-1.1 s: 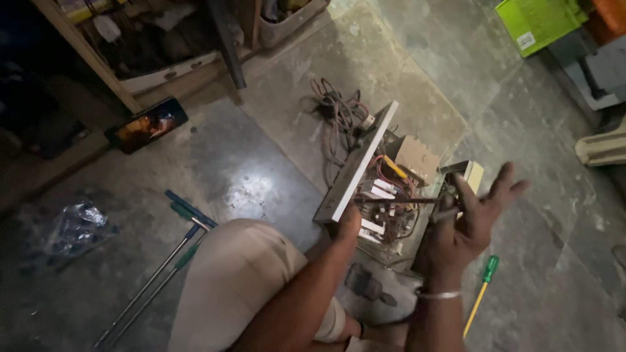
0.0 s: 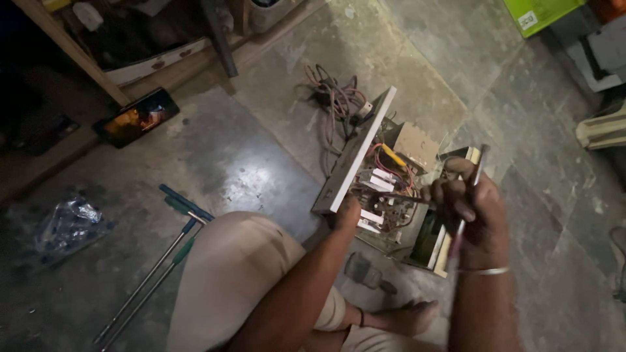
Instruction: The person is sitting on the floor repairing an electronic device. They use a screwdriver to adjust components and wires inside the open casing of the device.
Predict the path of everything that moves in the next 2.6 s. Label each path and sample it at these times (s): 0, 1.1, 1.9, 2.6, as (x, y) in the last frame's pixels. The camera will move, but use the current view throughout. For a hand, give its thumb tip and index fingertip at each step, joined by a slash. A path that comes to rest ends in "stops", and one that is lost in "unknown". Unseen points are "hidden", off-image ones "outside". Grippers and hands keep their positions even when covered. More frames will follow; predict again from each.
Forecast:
metal T-handle socket wrench: (423, 200) (444, 186) (444, 185) (574, 306)
right hand: (470, 187)/(452, 161) (457, 188)/(442, 158) (462, 187)/(466, 159) outside/(622, 298)

